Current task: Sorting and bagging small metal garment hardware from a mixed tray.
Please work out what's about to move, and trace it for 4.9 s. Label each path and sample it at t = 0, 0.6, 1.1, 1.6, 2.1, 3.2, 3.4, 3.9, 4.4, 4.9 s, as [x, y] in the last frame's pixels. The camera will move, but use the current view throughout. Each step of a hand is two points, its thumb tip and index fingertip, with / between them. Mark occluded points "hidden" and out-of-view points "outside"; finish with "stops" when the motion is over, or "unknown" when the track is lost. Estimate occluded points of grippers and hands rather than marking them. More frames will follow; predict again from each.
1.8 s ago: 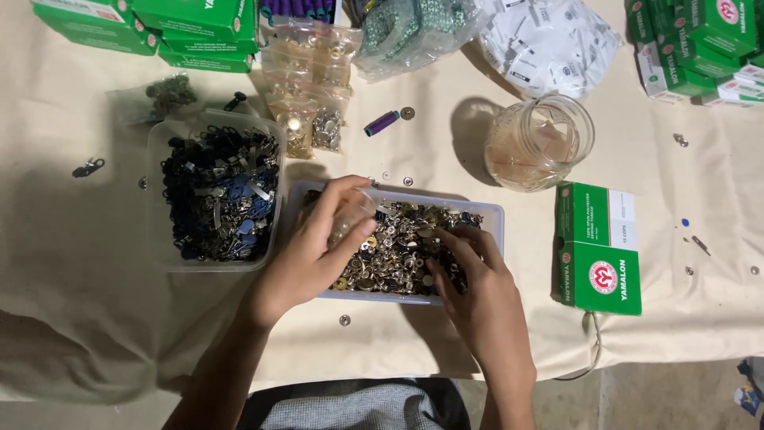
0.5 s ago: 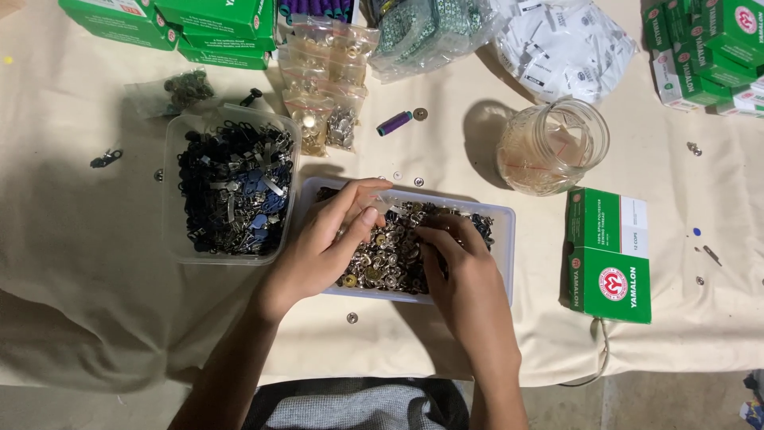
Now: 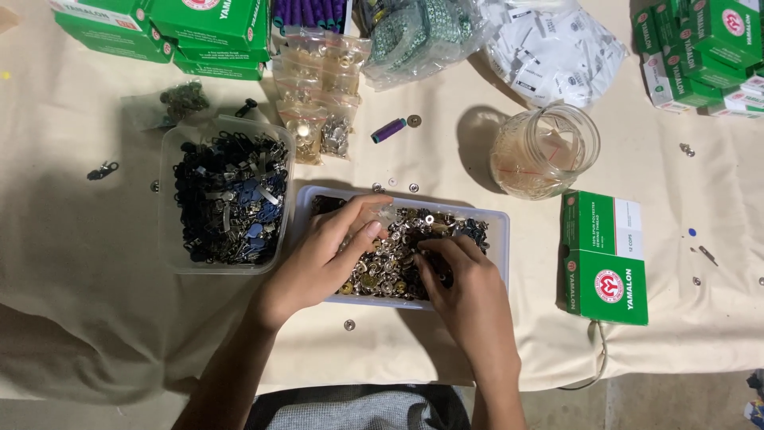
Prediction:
small clear zip bag of metal snaps: [371, 220] [366, 218] [363, 216] [373, 231] [366, 229] [369, 237] [372, 241] [375, 246] stops
left hand: [377, 227]/[391, 204] [476, 378]/[507, 379] [375, 225]/[380, 197] [380, 236]/[392, 210] [367, 237]/[379, 211] [389, 248]/[398, 234] [387, 263]/[395, 233] [383, 264]/[395, 245] stops
right hand: [419, 260]/[423, 245] [421, 209]/[425, 233] [400, 233]/[396, 225] [431, 248]/[420, 233] [436, 241]/[433, 230] [406, 262]/[411, 240] [410, 278]/[415, 232] [419, 268]/[415, 244] [409, 265]/[403, 256] [444, 251]/[436, 239]

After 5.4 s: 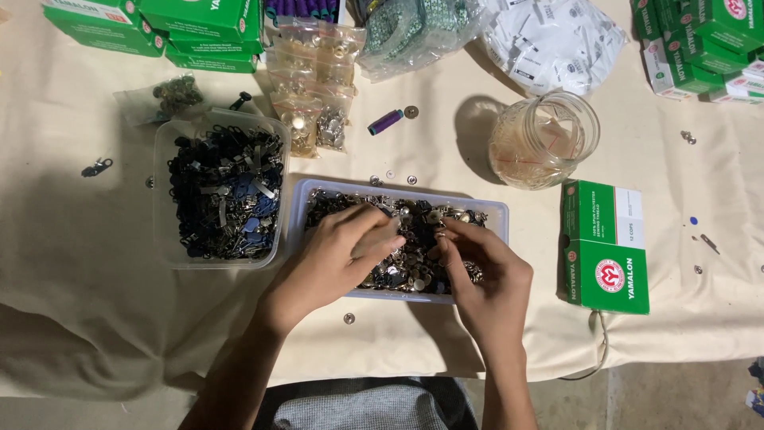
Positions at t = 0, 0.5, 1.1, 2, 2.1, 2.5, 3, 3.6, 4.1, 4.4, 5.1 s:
small clear zip bag of metal snaps: [375, 240] [364, 251] [362, 233] [362, 253] [364, 254] [364, 255] [374, 252] [401, 232] [392, 237] [357, 200] [353, 200]
left hand: [393, 243]/[389, 238] [388, 249]/[363, 265] [384, 234]/[389, 219] [391, 251]/[399, 237] [389, 249]/[401, 237] [391, 247]/[394, 238] [394, 262]/[398, 253] [391, 256]/[400, 211] [393, 271]/[399, 221] [353, 210]/[368, 177] [353, 206]/[372, 195]
right hand: [445, 243]/[445, 222] [385, 258]/[380, 252] [384, 264]/[374, 254] [395, 251]/[397, 232] [390, 253]/[391, 238] [391, 248]/[389, 238] [389, 259]/[386, 253] [447, 231]/[438, 237] [416, 258]/[420, 230] [432, 243]/[426, 231] [434, 251]/[426, 240]

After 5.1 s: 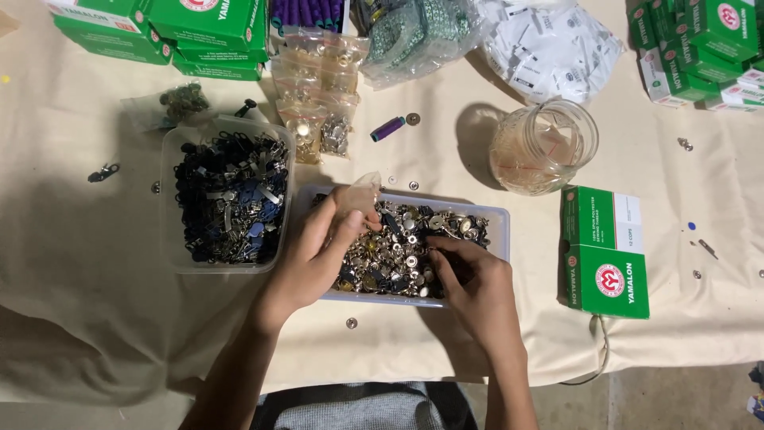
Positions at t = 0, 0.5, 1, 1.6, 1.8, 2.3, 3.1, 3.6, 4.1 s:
small clear zip bag of metal snaps: [357, 203] [344, 203] [342, 203] [357, 210] [373, 236] [372, 232] [388, 239] [377, 227] [388, 240]
left hand: [357, 209]/[375, 198] [323, 204]/[363, 180] [338, 205]/[350, 179] [370, 230]/[358, 187] [394, 263]/[387, 215] [396, 251]/[394, 219] [407, 259]/[407, 226] [395, 241]/[399, 205] [387, 265]/[397, 231]
right hand: [436, 253]/[428, 243] [404, 260]/[405, 245] [325, 285]/[334, 261] [375, 268]/[371, 256] [446, 241]/[453, 235] [429, 262]/[426, 249] [429, 251]/[427, 248] [449, 242]/[449, 227] [425, 256]/[421, 239]

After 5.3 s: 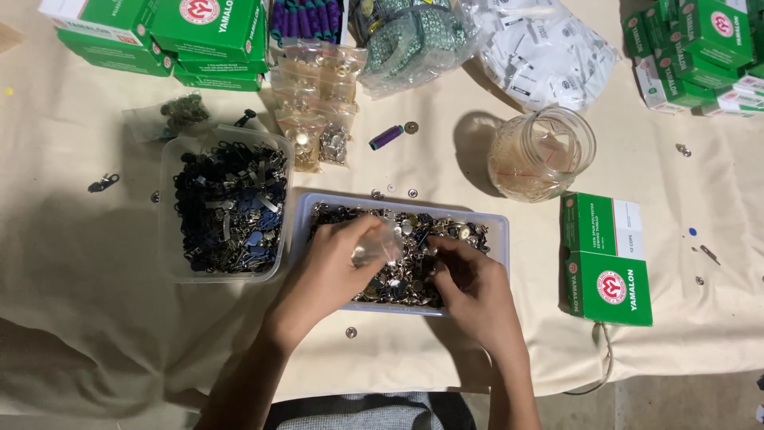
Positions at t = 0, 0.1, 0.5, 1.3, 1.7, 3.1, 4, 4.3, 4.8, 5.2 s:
small clear zip bag of metal snaps: [377, 245] [375, 243] [365, 234] [366, 230] [368, 231] [372, 243] [309, 216] [273, 230] [281, 234] [356, 243]
left hand: [384, 256]/[388, 234] [386, 255]/[388, 234] [382, 237]/[380, 214] [378, 228]/[379, 242] [382, 231]/[380, 257] [386, 254]/[395, 232] [326, 205]/[354, 205] [238, 218]/[305, 205] [276, 217]/[304, 204] [370, 245]/[371, 224]
right hand: [441, 268]/[427, 244] [450, 268]/[434, 234] [438, 259]/[441, 238] [392, 286]/[432, 216] [409, 267]/[418, 229] [420, 261]/[418, 229] [422, 249]/[416, 238] [377, 260]/[368, 240] [346, 240]/[331, 225] [420, 240]/[416, 226]

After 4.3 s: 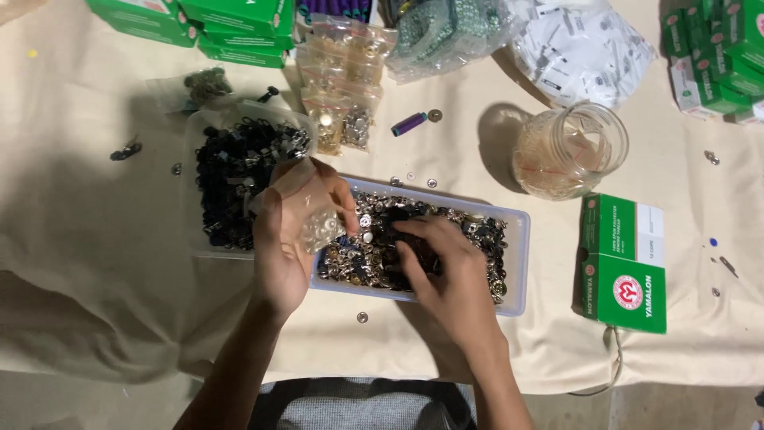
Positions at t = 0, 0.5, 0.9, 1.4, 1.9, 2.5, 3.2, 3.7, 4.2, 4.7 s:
small clear zip bag of metal snaps: [302, 208] [307, 212] [380, 228] [379, 243] [369, 216] [373, 220] [376, 230] [373, 227] [391, 246] [380, 240]
left hand: [270, 192]/[335, 184] [304, 195]/[331, 184] [394, 230]/[396, 209] [395, 251]/[392, 225] [374, 223]/[376, 205] [383, 227]/[380, 209] [395, 229]/[393, 208] [389, 218]/[390, 204] [404, 248]/[409, 235] [393, 227]/[402, 220]
right hand: [399, 246]/[391, 226] [367, 224]/[353, 208] [442, 230]/[439, 215] [407, 246]/[411, 232] [479, 243]/[479, 220] [470, 281]/[441, 240] [384, 262]/[373, 242] [486, 243]/[486, 224] [435, 254]/[444, 220] [394, 273]/[441, 219]

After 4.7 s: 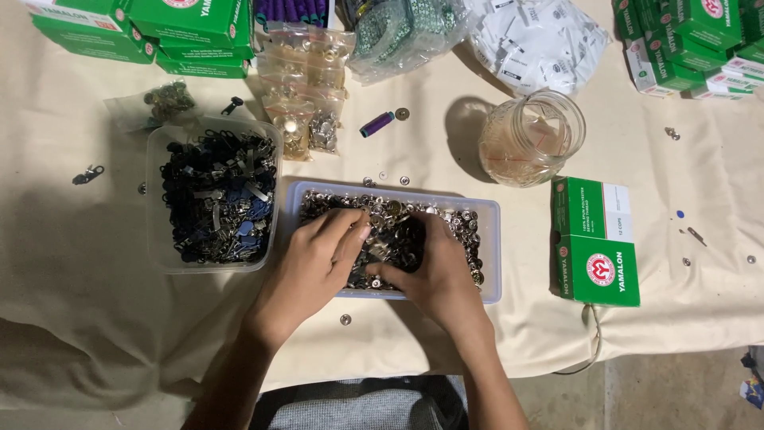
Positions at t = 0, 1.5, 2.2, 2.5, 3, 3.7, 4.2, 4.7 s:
left hand: [362, 227]/[370, 219] [356, 244]/[380, 231] [369, 244]/[382, 231] [368, 244]/[377, 219] [361, 236]/[372, 223] [355, 225]/[365, 213] [367, 235]/[374, 224] [374, 252]/[370, 245]
right hand: [370, 272]/[413, 215] [408, 252]/[405, 220] [390, 245]/[393, 239] [394, 250]/[403, 244] [395, 244]/[388, 227] [410, 237]/[406, 221] [398, 239]/[393, 223] [400, 233]/[399, 227]

